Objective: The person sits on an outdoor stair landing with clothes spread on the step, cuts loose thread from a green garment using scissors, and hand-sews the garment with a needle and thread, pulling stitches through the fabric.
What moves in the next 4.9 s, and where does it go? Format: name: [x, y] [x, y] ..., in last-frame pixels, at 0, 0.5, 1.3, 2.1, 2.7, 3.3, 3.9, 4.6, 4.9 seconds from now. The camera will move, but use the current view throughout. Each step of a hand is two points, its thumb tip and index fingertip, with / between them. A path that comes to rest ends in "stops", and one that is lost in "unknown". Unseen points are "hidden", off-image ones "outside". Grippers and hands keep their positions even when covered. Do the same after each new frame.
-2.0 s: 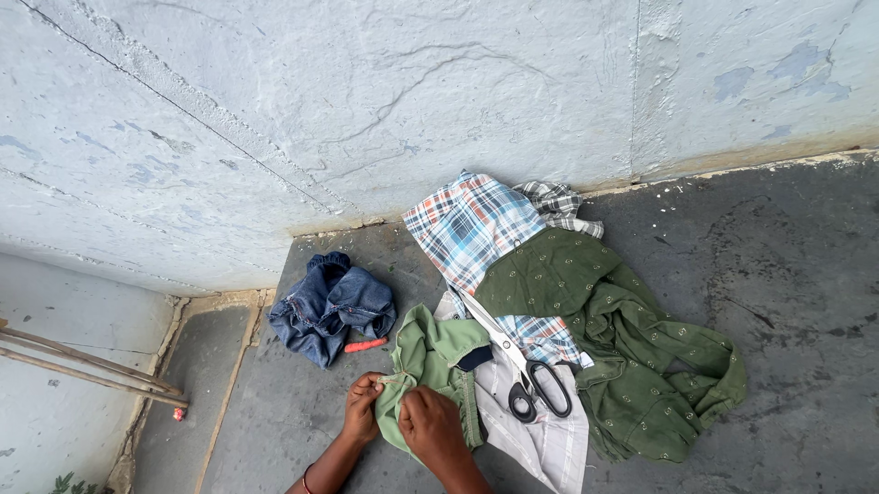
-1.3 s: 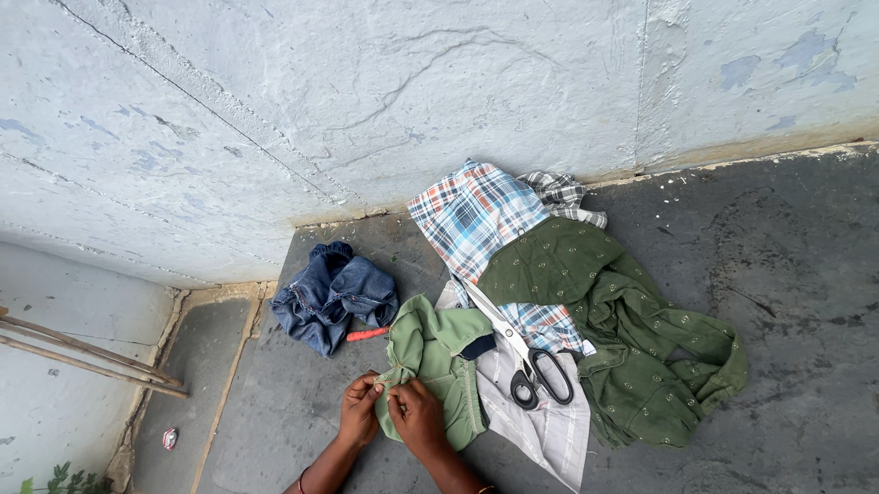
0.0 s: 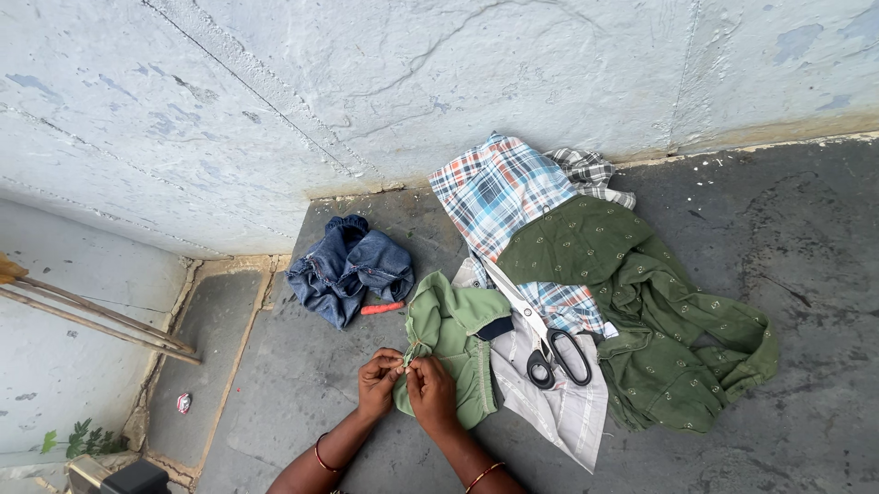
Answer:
left hand: [409, 358]/[410, 349] [410, 358]/[411, 350] [415, 377]/[416, 372] [413, 373]/[412, 361] [410, 364]/[412, 355] [406, 371]/[412, 358] [417, 383]/[407, 356] [418, 384]/[413, 347] [417, 366]/[408, 351]
right hand: [403, 360]/[407, 356] [403, 360]/[408, 358] [424, 363]/[418, 349] [418, 361]/[417, 354] [415, 365]/[416, 356] stops

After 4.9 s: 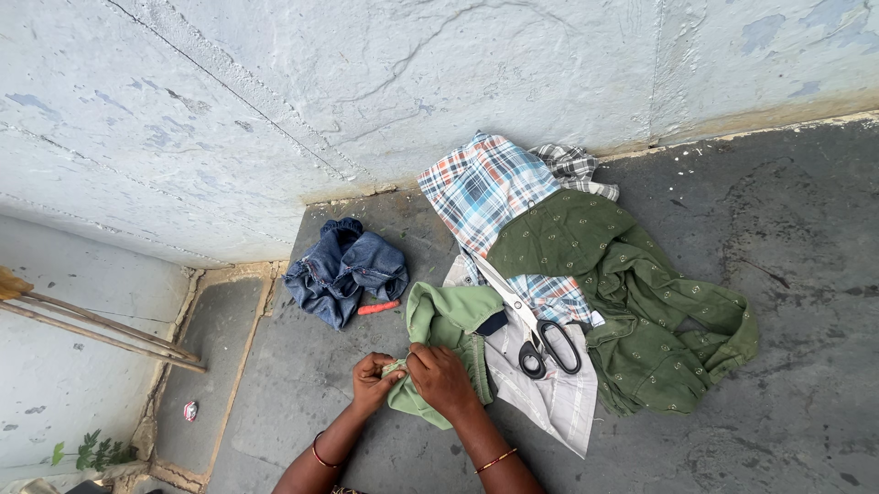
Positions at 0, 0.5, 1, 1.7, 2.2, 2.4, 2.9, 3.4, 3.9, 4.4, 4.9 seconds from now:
sewing needle with thread: [401, 362] [393, 369] [401, 368] [404, 361] [396, 371] [416, 359] [447, 342] [450, 338] [402, 364] [406, 361] [410, 361]
left hand: [413, 361]/[404, 347] [406, 363]/[402, 353] [409, 367]/[410, 357] [401, 359]/[404, 350] [409, 369]/[407, 364] [415, 383]/[419, 374] [415, 373]/[417, 364] [405, 367]/[415, 360] [409, 364]/[412, 357] stops
right hand: [408, 365]/[410, 362] [395, 367]/[400, 363] [402, 357]/[406, 353] [404, 354]/[405, 342] [393, 362]/[395, 360] [413, 345]/[413, 342] [453, 332]/[449, 329] [455, 332]/[452, 327] [407, 362]/[404, 353] [412, 358]/[409, 351] [417, 359]/[415, 357]

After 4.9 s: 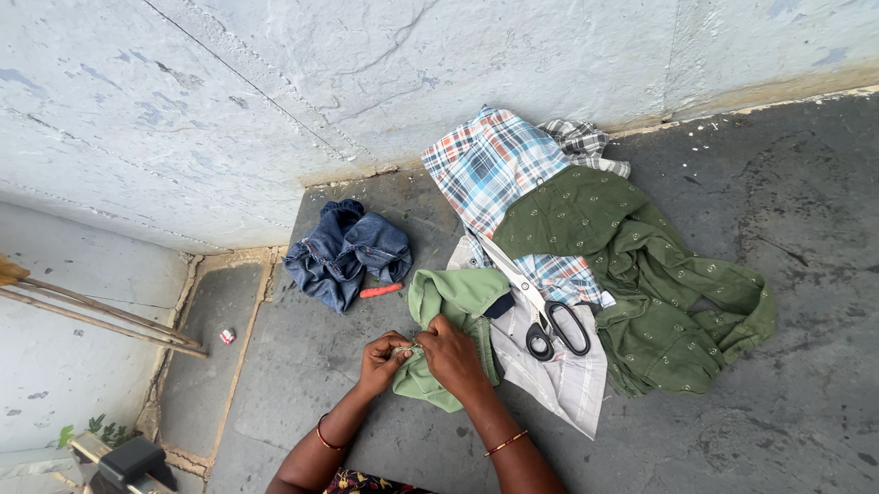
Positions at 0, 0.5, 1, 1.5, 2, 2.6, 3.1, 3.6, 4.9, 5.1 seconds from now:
light green garment with navy cuff: [453, 320] [453, 320] [453, 318] [454, 319] [452, 321] [449, 318] [448, 321] [454, 320] [424, 311] [431, 312]
left hand: [418, 345]/[419, 339] [418, 343]/[420, 342] [418, 342]/[419, 343] [411, 334]/[413, 334] [415, 333]/[416, 334] [413, 324]/[416, 317] [402, 323]/[410, 322] [405, 375]/[425, 372] [386, 321]/[382, 313] [391, 314]/[390, 307]
right hand: [422, 342]/[419, 340] [419, 339]/[419, 334] [419, 333]/[414, 326] [399, 351]/[394, 334] [397, 351]/[395, 341] [432, 342]/[419, 335] [439, 351]/[433, 342] [423, 347]/[425, 345] [399, 362]/[404, 347] [416, 368]/[418, 350]

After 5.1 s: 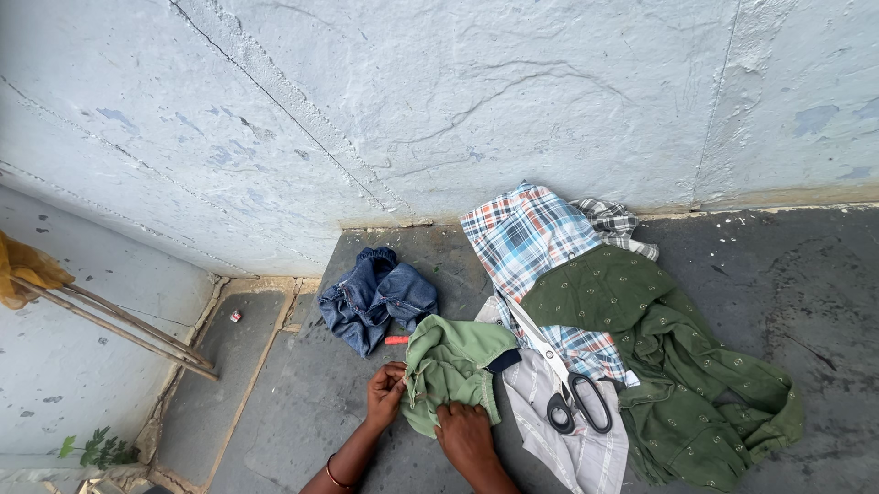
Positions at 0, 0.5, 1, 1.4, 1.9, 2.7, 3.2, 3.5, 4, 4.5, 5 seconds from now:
left hand: [415, 366]/[416, 359] [420, 388]/[418, 381] [421, 403]/[430, 384] [412, 408]/[426, 386] [425, 397]/[423, 385] [425, 401]/[422, 397] [421, 399]/[415, 387] [422, 394]/[417, 382] [415, 399]/[421, 383] [425, 394]/[427, 384] [414, 386]/[421, 375]
right hand: [433, 422]/[436, 404] [432, 421]/[446, 405] [426, 416]/[431, 411] [420, 429]/[428, 429] [422, 429]/[428, 428] [422, 427]/[429, 424] [425, 426]/[429, 420] [424, 427]/[428, 422] [426, 423]/[429, 418] [425, 424]/[428, 420] [418, 428]/[424, 428]

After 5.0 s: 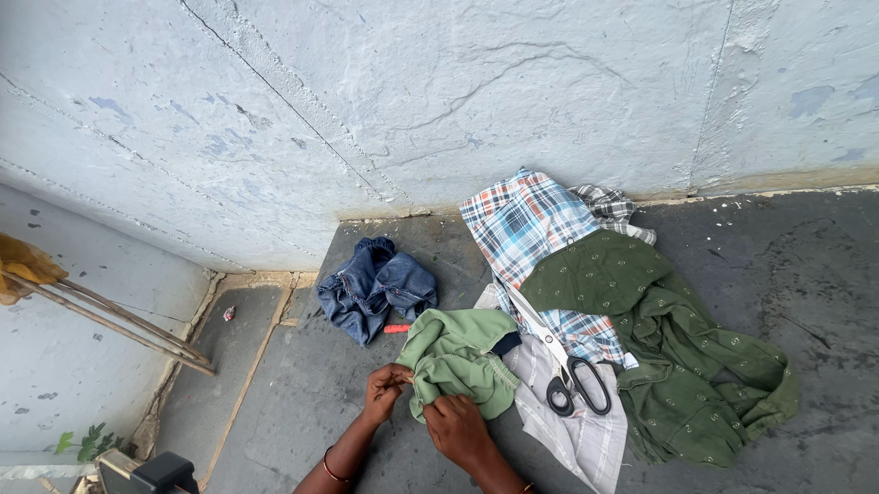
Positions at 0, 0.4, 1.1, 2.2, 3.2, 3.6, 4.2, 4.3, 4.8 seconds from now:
sewing needle with thread: [411, 379] [414, 382] hidden hidden [427, 400] stops
left hand: [415, 372]/[422, 361] [424, 378]/[424, 360] [427, 384]/[436, 382] [425, 396]/[430, 370] [431, 396]/[433, 376] [431, 395]/[431, 371] [425, 392]/[428, 375] [424, 391]/[427, 375] [430, 394]/[434, 379]
right hand: [420, 413]/[425, 413] [419, 418]/[423, 416] [420, 417]/[421, 400] [426, 402]/[430, 401] [427, 398]/[434, 401] [424, 396]/[432, 397] [421, 392]/[429, 395] stops

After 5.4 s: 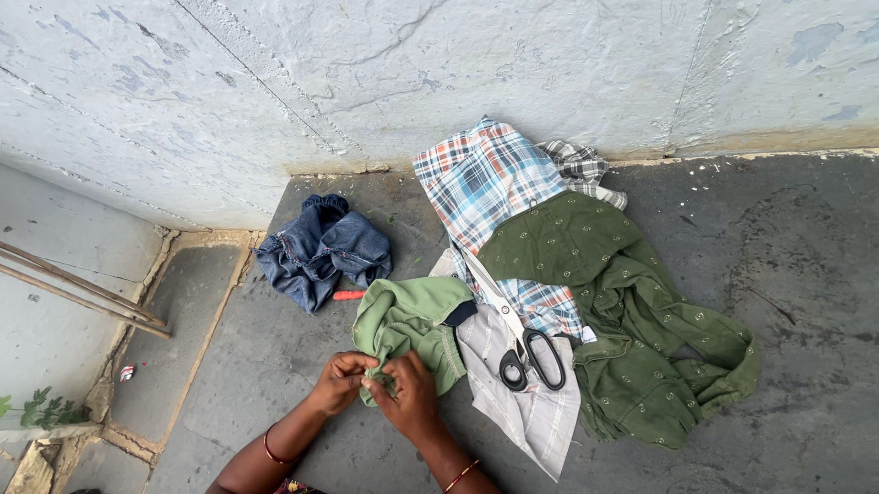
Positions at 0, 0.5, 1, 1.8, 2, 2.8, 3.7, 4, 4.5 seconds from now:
sewing needle with thread: [368, 379] [394, 363] [369, 340] [340, 323] [364, 330] [369, 366] stops
left hand: [374, 373]/[385, 354] [382, 379]/[384, 341] [368, 379]/[374, 347] [366, 358]/[374, 338] [369, 350]/[375, 339] [365, 358]/[366, 338] [361, 353]/[363, 342] [365, 355]/[367, 342] [371, 356]/[367, 332]
right hand: [366, 379]/[382, 369] [391, 356]/[396, 356] [371, 337]/[371, 337] [344, 326]/[339, 308] [367, 335]/[366, 319] [370, 369]/[374, 366] stops

